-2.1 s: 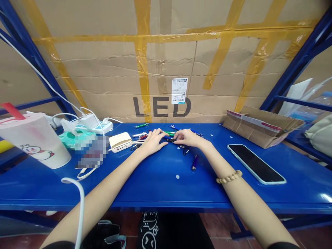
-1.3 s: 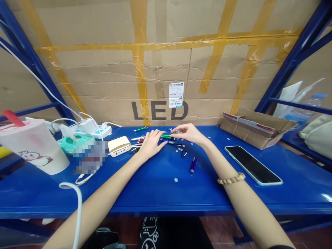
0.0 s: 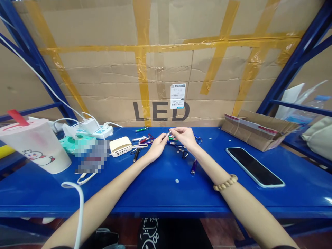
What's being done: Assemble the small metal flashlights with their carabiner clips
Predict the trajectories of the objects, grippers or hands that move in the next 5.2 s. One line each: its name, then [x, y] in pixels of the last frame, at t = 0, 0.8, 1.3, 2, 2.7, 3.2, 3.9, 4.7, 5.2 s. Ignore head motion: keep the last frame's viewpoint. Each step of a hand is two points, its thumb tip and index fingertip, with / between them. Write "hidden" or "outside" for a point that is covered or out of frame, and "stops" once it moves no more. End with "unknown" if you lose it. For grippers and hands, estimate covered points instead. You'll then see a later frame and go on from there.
right hand: [169, 129]/[169, 130] [186, 142]/[187, 141] [174, 148]/[173, 149] [168, 136]/[168, 136] [167, 136]/[169, 138] [173, 131]/[172, 131] [175, 138]/[173, 139] [176, 137]/[173, 133] [166, 135]/[165, 130]

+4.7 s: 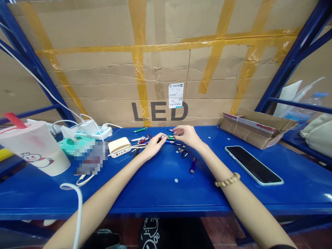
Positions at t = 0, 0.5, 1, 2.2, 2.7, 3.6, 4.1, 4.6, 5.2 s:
left hand: [168, 137]/[168, 139] [164, 131]/[163, 142] [164, 132]/[163, 141] [159, 133]/[160, 140] [162, 136]/[161, 143] [162, 136]/[162, 142] [161, 132]/[162, 140] [162, 134]/[161, 143] [160, 136]/[160, 146]
right hand: [175, 137]/[171, 132] [164, 135]/[163, 130] [165, 138]/[159, 133] [182, 150]/[178, 149] [168, 136]/[167, 132] [166, 137]/[161, 133] [187, 146]/[183, 142] [181, 140]/[181, 140] [163, 139]/[163, 141]

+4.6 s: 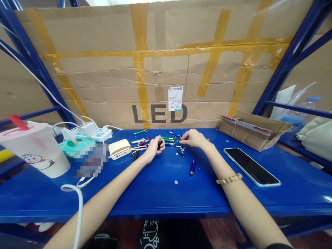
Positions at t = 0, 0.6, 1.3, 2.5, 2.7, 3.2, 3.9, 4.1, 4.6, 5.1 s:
black metal flashlight body: [159, 144] [160, 143] [161, 144] [157, 140] [157, 140] [157, 141] [156, 137] [155, 137] [159, 136] [160, 139]
flashlight end cap with black carabiner: [181, 153] [181, 153] [181, 153] [179, 150] [180, 148] [172, 136] [163, 142] [163, 142] [169, 133] [166, 137]
left hand: [162, 136]/[161, 145] [160, 138]/[160, 147] [161, 139]/[160, 151] [159, 136]/[159, 141] [159, 135]/[159, 141] [159, 129]/[160, 138] [162, 136]/[157, 139] [161, 135]/[157, 139] [162, 137]/[161, 139] [161, 140]/[161, 141]
right hand: [181, 142]/[181, 142] [163, 141]/[163, 143] [162, 140]/[166, 151] [181, 155]/[179, 151] [182, 153]/[180, 149] [170, 138]/[169, 139] [161, 145]/[163, 150] [161, 144]/[163, 150] [168, 134]/[166, 139] [165, 137]/[163, 141]

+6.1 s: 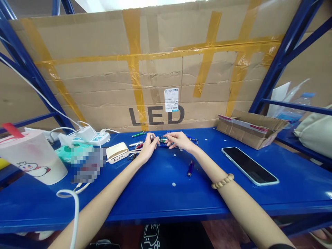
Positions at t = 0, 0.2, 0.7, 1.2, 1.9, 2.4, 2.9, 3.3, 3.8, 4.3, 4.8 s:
black metal flashlight body: [155, 139] [154, 138] [152, 138] [154, 137] [147, 135] [144, 136] [146, 134] [150, 136] [159, 143] stops
flashlight end cap with black carabiner: [164, 139] [162, 141] [160, 141] [161, 143] hidden hidden hidden hidden hidden [165, 149] [166, 146]
right hand: [166, 136]/[162, 137] [160, 140]/[157, 142] [161, 145]/[158, 143] [159, 144]/[159, 148] [160, 152]/[156, 144] unknown

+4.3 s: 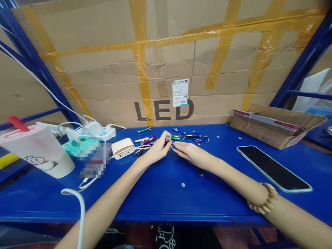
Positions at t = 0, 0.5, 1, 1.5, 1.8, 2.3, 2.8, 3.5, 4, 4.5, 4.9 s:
black metal flashlight body: [167, 140] [167, 140] [171, 142] [169, 142] [170, 139] [174, 143] hidden hidden [172, 151] stops
flashlight end cap with black carabiner: [173, 147] [175, 143] [178, 140] [176, 144] [179, 148] [182, 150] [178, 150] hidden hidden [176, 153] [177, 152]
left hand: [173, 142]/[171, 141] [174, 140]/[171, 140] [181, 140]/[175, 143] [177, 137]/[173, 141] [179, 137]/[175, 139] [179, 144]/[182, 143] [177, 154]/[176, 152] [177, 149]/[177, 155] [178, 143]/[175, 155] [181, 146]/[175, 156] [175, 143]/[173, 157]
right hand: [175, 151]/[172, 152] [175, 146]/[173, 149] [180, 139]/[176, 138] [175, 146]/[172, 143] [176, 144]/[176, 145] [178, 140]/[178, 141] [179, 148]/[179, 155] [176, 147]/[183, 156] [176, 148]/[175, 146] [178, 154]/[173, 154] [178, 151]/[171, 151]

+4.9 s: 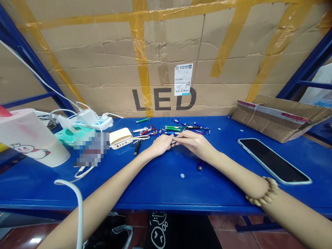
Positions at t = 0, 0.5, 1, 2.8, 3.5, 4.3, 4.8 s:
black metal flashlight body: [172, 143] [174, 141] [175, 140] hidden [170, 135] [173, 142] [171, 140]
left hand: [175, 134]/[172, 148] [175, 138]/[174, 148] [183, 141]/[180, 137] unknown
right hand: [178, 142]/[171, 141] [175, 141]/[178, 144] [176, 134]/[185, 145] [178, 135]/[183, 144] [179, 136]/[178, 135] [180, 143]/[178, 146] [177, 141]/[181, 147]

